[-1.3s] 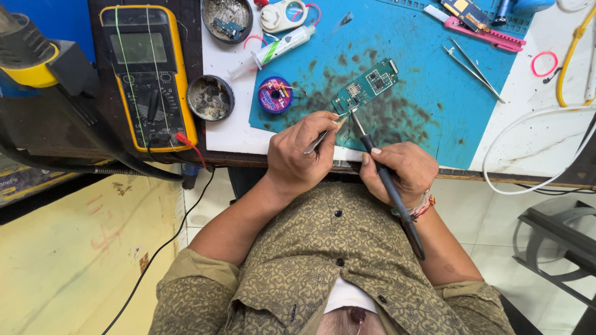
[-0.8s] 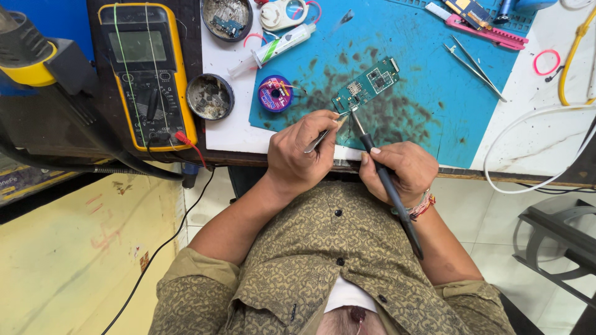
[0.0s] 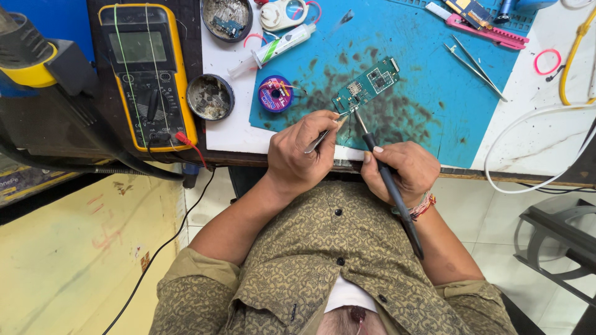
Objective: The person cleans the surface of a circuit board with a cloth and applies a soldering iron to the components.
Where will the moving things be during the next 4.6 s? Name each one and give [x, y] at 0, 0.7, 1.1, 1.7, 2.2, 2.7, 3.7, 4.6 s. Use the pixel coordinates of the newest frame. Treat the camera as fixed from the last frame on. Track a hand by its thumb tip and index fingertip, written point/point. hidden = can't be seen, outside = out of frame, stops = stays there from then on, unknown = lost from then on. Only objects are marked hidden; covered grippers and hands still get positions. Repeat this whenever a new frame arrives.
metal tweezers: [323, 134] [323, 134] [323, 134] [324, 134] [324, 134] [324, 133] [325, 133] [331, 67]
left hand: [336, 127]/[329, 122] [335, 127]/[329, 123] [335, 127]/[329, 123] [335, 127]/[328, 124] [335, 128]/[329, 123] [336, 127]/[329, 123] [334, 128]/[329, 122] [357, 78]/[335, 28]

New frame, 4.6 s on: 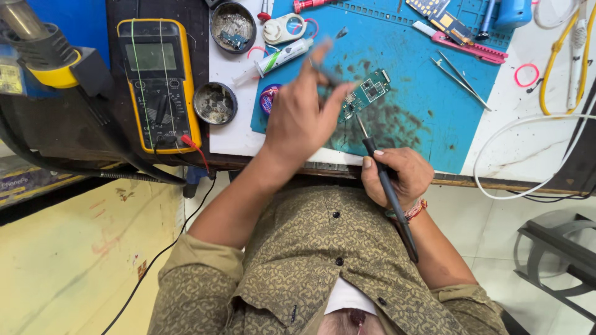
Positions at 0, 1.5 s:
metal tweezers: [328, 76] [336, 34]
purple solder wire spool: [270, 100] [293, 116]
left hand: [351, 85]/[331, 40] [308, 129]/[291, 94]
right hand: [370, 156]/[379, 153] [365, 150]/[379, 140]

